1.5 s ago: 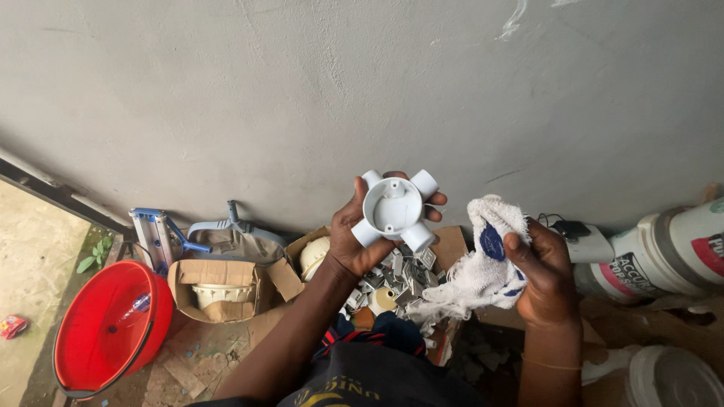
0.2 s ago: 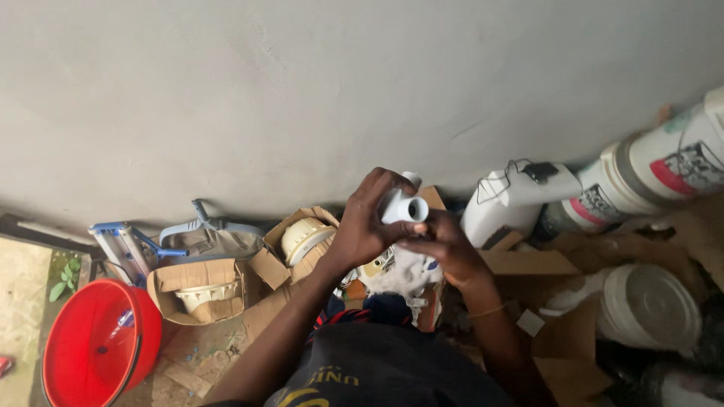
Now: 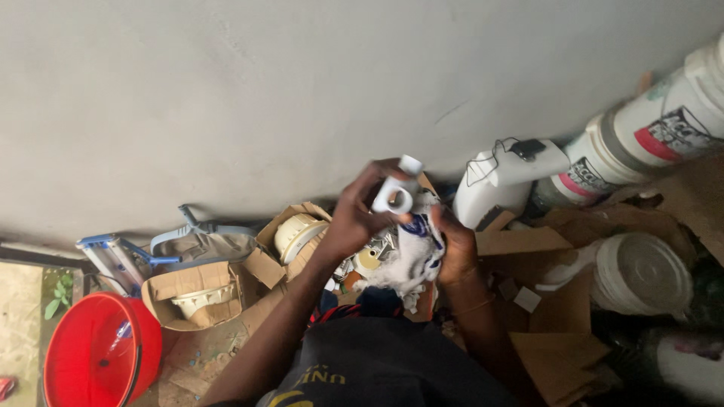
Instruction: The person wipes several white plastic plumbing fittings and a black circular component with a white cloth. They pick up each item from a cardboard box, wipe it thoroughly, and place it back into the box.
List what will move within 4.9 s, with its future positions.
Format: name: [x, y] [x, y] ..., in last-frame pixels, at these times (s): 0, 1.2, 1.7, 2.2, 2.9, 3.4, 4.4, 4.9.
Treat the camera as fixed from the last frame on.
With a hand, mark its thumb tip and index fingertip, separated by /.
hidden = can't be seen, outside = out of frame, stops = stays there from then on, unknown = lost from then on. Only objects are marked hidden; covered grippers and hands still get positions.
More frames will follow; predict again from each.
white four-way plastic fitting: [397, 190] [486, 314] [496, 294] stops
white cloth with blue patch: [407, 251] [469, 333] [440, 311] [406, 330] [377, 277] [360, 246] [382, 209] [354, 189]
round black and white downlight with orange clips: hidden [348, 215] [348, 215] [348, 215] [349, 204] [349, 205] [329, 212] [325, 194]
left hand: [410, 219]/[400, 180] [381, 261]/[380, 257] [351, 253]/[353, 253] [317, 304]/[321, 305] [317, 322]/[319, 323] [316, 305]/[319, 308] [302, 207]/[323, 203] [306, 195]/[332, 190]
right hand: [439, 212]/[411, 205] [504, 311]/[493, 307] [468, 280]/[454, 286] [397, 294]/[400, 306] [358, 236]/[359, 234] [355, 233]/[357, 225] [391, 181]/[387, 167] [314, 215]/[329, 181]

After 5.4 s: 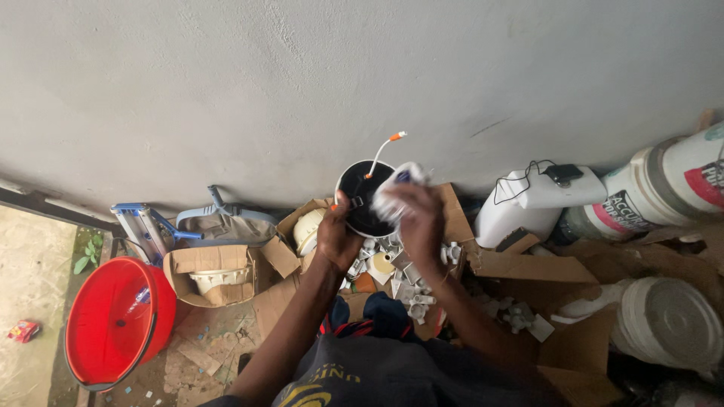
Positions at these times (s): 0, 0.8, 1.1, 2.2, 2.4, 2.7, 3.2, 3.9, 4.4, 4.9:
white cloth with blue patch: [398, 190] [406, 178] [407, 180] [403, 205] [423, 195] [433, 196] [382, 205] [392, 203] [415, 194] [456, 167]
round black and white downlight with orange clips: [369, 198] [375, 201] [373, 204] [370, 191] [368, 190] [358, 185] [355, 177] [354, 178] [372, 211] [376, 216]
left hand: [335, 191]/[363, 188] [343, 191]/[366, 188] [345, 193]/[365, 186] [339, 184]/[359, 175] [336, 187]/[353, 175] [325, 183]/[344, 173] [324, 177]/[343, 165] [321, 178]/[342, 165] [342, 182]/[349, 197] [347, 185]/[354, 194]
right hand: [401, 211]/[380, 196] [408, 187]/[393, 169] [410, 184]/[393, 170] [406, 216]/[399, 205] [426, 204]/[420, 190] [439, 196]/[439, 173] [392, 208]/[380, 185] [407, 203]/[395, 186] [421, 198]/[402, 192] [451, 161]/[442, 144]

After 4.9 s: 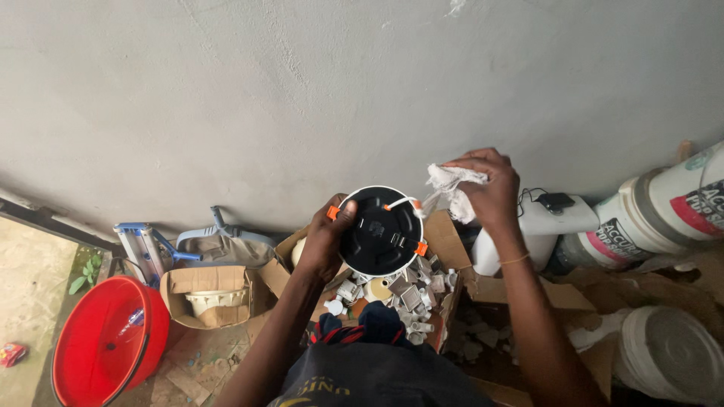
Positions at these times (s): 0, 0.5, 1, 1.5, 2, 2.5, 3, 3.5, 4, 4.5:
white cloth with blue patch: [455, 188] [416, 212] [438, 222] [472, 185] [406, 209] [399, 204] [433, 249] [439, 205] [371, 247] [371, 245]
round black and white downlight with orange clips: [379, 231] [382, 249] [375, 250] [392, 241] [402, 256] [396, 254] [370, 199] [380, 222] [347, 203] [347, 196]
left hand: [352, 202]/[358, 212] [358, 207]/[366, 222] [349, 207]/[359, 223] [376, 242]/[380, 212] [382, 252]/[388, 225] [379, 249]/[385, 223] [355, 212]/[355, 189] [346, 198]/[368, 199] [311, 195]/[332, 187] [320, 193]/[335, 183]
right hand: [450, 182]/[441, 167] [419, 214]/[400, 211] [438, 231]/[422, 227] [474, 181]/[465, 160] [412, 218]/[395, 225] [426, 204]/[403, 218] [444, 238]/[431, 213] [435, 202]/[434, 180] [387, 254]/[365, 241] [383, 247]/[366, 229]

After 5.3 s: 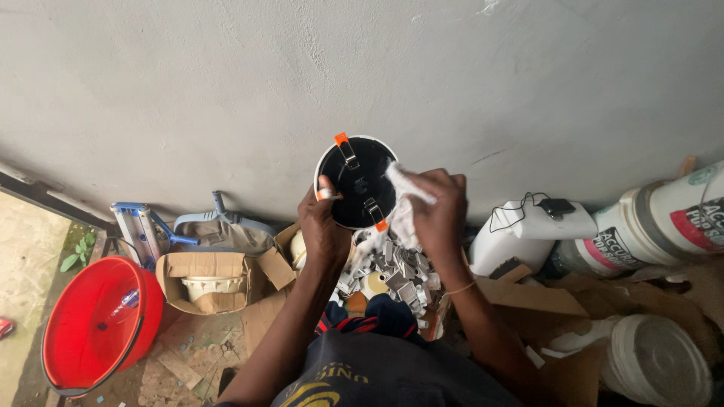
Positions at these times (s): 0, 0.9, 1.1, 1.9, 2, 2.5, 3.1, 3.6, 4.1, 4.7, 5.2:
white cloth with blue patch: [405, 201] [403, 249] [430, 246] [375, 229] [404, 231] [422, 225] [374, 234] [463, 179] [422, 187] [406, 177] [369, 181]
round black and white downlight with orange clips: [359, 183] [366, 203] [361, 197] [365, 213] [359, 208] [377, 214] [371, 219] [377, 214] [383, 222] [397, 219] [373, 218]
left hand: [319, 180]/[338, 175] [318, 187]/[335, 187] [317, 188]/[334, 184] [321, 197]/[342, 195] [313, 193]/[334, 191] [327, 191]/[351, 189] [339, 198]/[362, 203] [337, 205]/[352, 203] [347, 211]/[361, 209] [359, 208]/[377, 205] [359, 220]/[363, 206]
right hand: [406, 207]/[400, 185] [405, 226]/[399, 222] [438, 226]/[433, 210] [396, 234]/[367, 221] [425, 230]/[399, 218] [405, 216]/[406, 197] [383, 248]/[367, 228] [474, 193]/[473, 158] [436, 193]/[428, 160] [406, 201]/[398, 184] [384, 204]/[367, 187]

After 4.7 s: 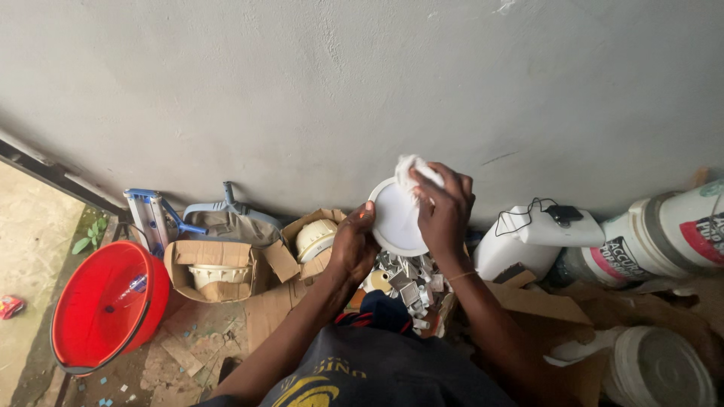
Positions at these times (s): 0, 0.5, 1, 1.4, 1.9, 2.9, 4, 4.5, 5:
white cloth with blue patch: [414, 174] [376, 177] [403, 199] [447, 178] [422, 168] [253, 182] [355, 190] [400, 209] [381, 259]
round black and white downlight with orange clips: [403, 216] [379, 214] [370, 196] [385, 199] [388, 191] [267, 211] [348, 219] [360, 198] [392, 230]
left hand: [366, 204]/[383, 201] [365, 215]/[370, 202] [360, 210]/[357, 187] [374, 213]/[376, 191] [371, 210]/[383, 188] [227, 208]/[246, 195] [316, 208]/[333, 200] [323, 202]/[337, 188] [361, 219]/[377, 219]
right hand: [413, 198]/[405, 181] [391, 200]/[374, 183] [399, 213]/[405, 185] [441, 191]/[450, 164] [418, 189]/[414, 161] [258, 213]/[243, 179] [368, 211]/[352, 186] [384, 222]/[412, 200] [372, 275]/[379, 245]

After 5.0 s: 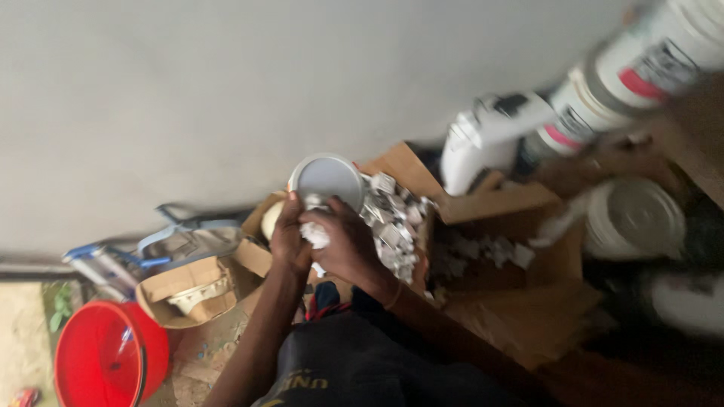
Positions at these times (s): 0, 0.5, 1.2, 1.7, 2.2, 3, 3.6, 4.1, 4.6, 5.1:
white cloth with blue patch: [315, 228] [418, 252] [436, 245] [445, 242] [390, 304] [409, 287] [348, 288] [355, 263] [355, 256] [319, 224]
round black and white downlight with orange clips: [327, 190] [374, 243] [459, 267] [459, 269] [459, 269] [459, 269] [459, 269] [459, 269] hidden hidden
coiled white cable: hidden hidden [400, 248] [400, 248] [400, 279] [353, 344] [353, 344] [353, 344] [353, 344] hidden
white three-way plastic fitting: hidden hidden [415, 226] [415, 226] [415, 226] [415, 226] [355, 274] [339, 261] [325, 246] [317, 237]
left hand: [286, 194]/[306, 186] [357, 232]/[366, 229] [372, 271]/[375, 275] [360, 282]/[364, 286] [330, 312]/[334, 317] [336, 312]/[341, 318] [349, 266]/[354, 270] [323, 250]/[334, 248] [305, 239]/[323, 231] [302, 233]/[312, 225]
right hand: [313, 247]/[306, 216] [406, 264]/[413, 238] [474, 267]/[480, 269] [454, 244]/[453, 244] [402, 300]/[416, 291] [412, 293]/[412, 286] [350, 294]/[345, 286] [358, 269]/[350, 258] [362, 257]/[355, 244] [325, 219]/[321, 207]

